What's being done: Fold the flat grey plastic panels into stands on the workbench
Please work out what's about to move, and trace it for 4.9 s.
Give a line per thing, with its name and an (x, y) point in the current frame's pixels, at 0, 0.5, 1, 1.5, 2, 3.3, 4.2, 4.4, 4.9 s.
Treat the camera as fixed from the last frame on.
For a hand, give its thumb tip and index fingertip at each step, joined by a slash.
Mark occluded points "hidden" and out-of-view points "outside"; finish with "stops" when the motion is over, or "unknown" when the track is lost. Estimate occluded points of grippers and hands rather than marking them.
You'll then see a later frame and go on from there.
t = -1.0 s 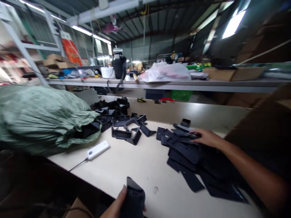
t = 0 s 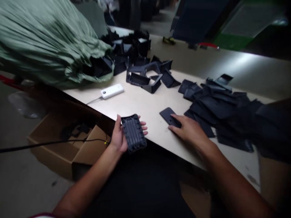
ribbed grey U-shaped plastic bracket: (134, 133) (136, 136) (137, 133) (142, 127) (143, 137) (142, 148) (141, 139) (139, 135) (141, 132)
flat grey keyhole panel: (170, 117) (148, 135) (146, 136) (148, 142) (147, 147) (149, 157) (158, 145) (155, 143) (152, 129)
left hand: (119, 114)/(140, 118) (128, 116)/(146, 118) (135, 120)/(150, 125) (139, 128)/(152, 125) (142, 119)/(147, 123) (140, 119)/(142, 127) (149, 125)/(142, 137) (149, 133)/(136, 138) (145, 131)/(142, 137)
right hand: (171, 126)/(172, 115) (147, 149)/(150, 130) (142, 151)/(144, 132) (156, 141)/(156, 130) (147, 149)/(146, 144) (146, 160)/(147, 146) (158, 130)/(165, 145) (159, 125)/(159, 134) (157, 125)/(150, 129)

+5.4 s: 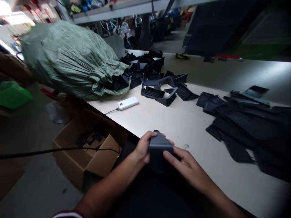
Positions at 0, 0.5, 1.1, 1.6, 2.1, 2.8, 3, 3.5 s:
ribbed grey U-shaped plastic bracket: (160, 142) (161, 146) (153, 140) (156, 144) (161, 145) (168, 146) (166, 146) (159, 146)
flat grey keyhole panel: (161, 159) (165, 158) (159, 158) (173, 161) (164, 136) (169, 161) (167, 160) (163, 160)
left hand: (157, 133)/(163, 137) (157, 135)/(162, 137) (152, 130)/(155, 134) (155, 133)/(158, 140) (150, 133)/(146, 141) (167, 135)/(172, 139) (163, 134)/(169, 138) (161, 135)/(167, 139)
right hand: (160, 153)/(153, 150) (164, 156)/(158, 150) (169, 156)/(163, 149) (178, 147)/(172, 147) (196, 139)/(190, 142) (168, 157)/(162, 152) (164, 158)/(160, 150) (164, 156)/(160, 155)

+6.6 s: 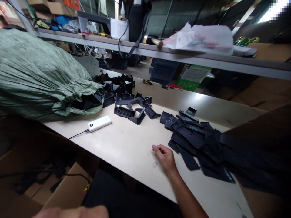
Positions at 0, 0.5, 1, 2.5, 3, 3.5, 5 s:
ribbed grey U-shaped plastic bracket: (125, 97) (125, 97) (125, 97) (125, 97) (122, 101) (129, 96) (151, 142)

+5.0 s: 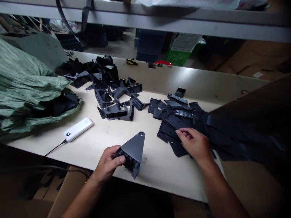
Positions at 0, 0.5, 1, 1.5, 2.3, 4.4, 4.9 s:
ribbed grey U-shaped plastic bracket: (132, 155) (117, 163) (120, 164) (112, 156) (111, 152) hidden (109, 158)
flat grey keyhole panel: (175, 124) (177, 123) (161, 132) (143, 140) (119, 148) (122, 159) (126, 159)
left hand: (125, 157)/(126, 158) (107, 144)/(122, 140) (107, 139)/(131, 145) (96, 137)/(118, 138) (103, 132)/(121, 132) unknown
right hand: (178, 131)/(178, 131) (176, 128)/(177, 121) (167, 130)/(166, 126) (142, 145)/(145, 134) (119, 159)/(120, 140) (132, 150)/(131, 154) (125, 143)/(133, 153)

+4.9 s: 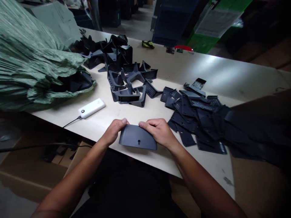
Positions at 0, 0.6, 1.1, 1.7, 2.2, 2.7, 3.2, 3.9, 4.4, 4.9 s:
ribbed grey U-shaped plastic bracket: (124, 133) (126, 133) (128, 134) (126, 134) (123, 133) (133, 135) (132, 135) (128, 132) (125, 129) (121, 138)
flat grey keyhole panel: (139, 137) (136, 125) (127, 146) (129, 147) (129, 149) (137, 148) (147, 144) (140, 125) (127, 144) (126, 152)
left hand: (129, 119)/(127, 131) (123, 121)/(121, 131) (130, 120)/(136, 125) (124, 121)/(127, 122) (122, 122)/(125, 124) (130, 123)/(132, 124) (130, 120)/(132, 126) (131, 127)/(131, 131) (125, 121)/(132, 123) (117, 129)/(122, 127)
right hand: (139, 123)/(145, 134) (140, 127)/(137, 130) (129, 149)/(132, 150) (130, 145)/(127, 133) (136, 147)/(131, 143) (140, 141)/(133, 131) (151, 132)/(149, 140) (146, 126)/(142, 131) (132, 142)/(128, 139) (128, 144)/(123, 136)

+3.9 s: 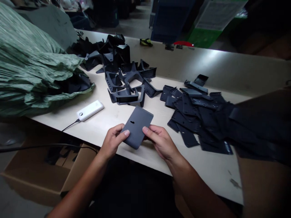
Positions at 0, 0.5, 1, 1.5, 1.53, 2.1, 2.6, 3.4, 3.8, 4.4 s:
ribbed grey U-shaped plastic bracket: (124, 135) (121, 133) (117, 142) (108, 148) (107, 149) outside hidden hidden hidden hidden
flat grey keyhole panel: (137, 127) (124, 148) (122, 157) (123, 164) (123, 165) outside hidden hidden hidden hidden
ribbed grey U-shaped plastic bracket: (126, 98) (126, 98) (126, 98) (126, 98) (126, 98) (126, 98) (126, 98) (126, 98) (128, 98) (131, 86)
left hand: (128, 130)/(128, 134) (121, 123)/(129, 125) (112, 133)/(118, 130) (102, 142)/(110, 145) (103, 144)/(110, 149) outside (96, 160)/(108, 156) (117, 122)/(116, 117) (127, 102)/(124, 90) (130, 89)/(129, 88)
right hand: (143, 128)/(139, 134) (128, 145)/(125, 142) (124, 149)/(119, 140) (127, 157)/(129, 165) (126, 157)/(130, 165) (136, 140)/(136, 137) (150, 130)/(153, 129) (150, 128)/(151, 133) (151, 128)/(151, 133) (152, 127)/(152, 133)

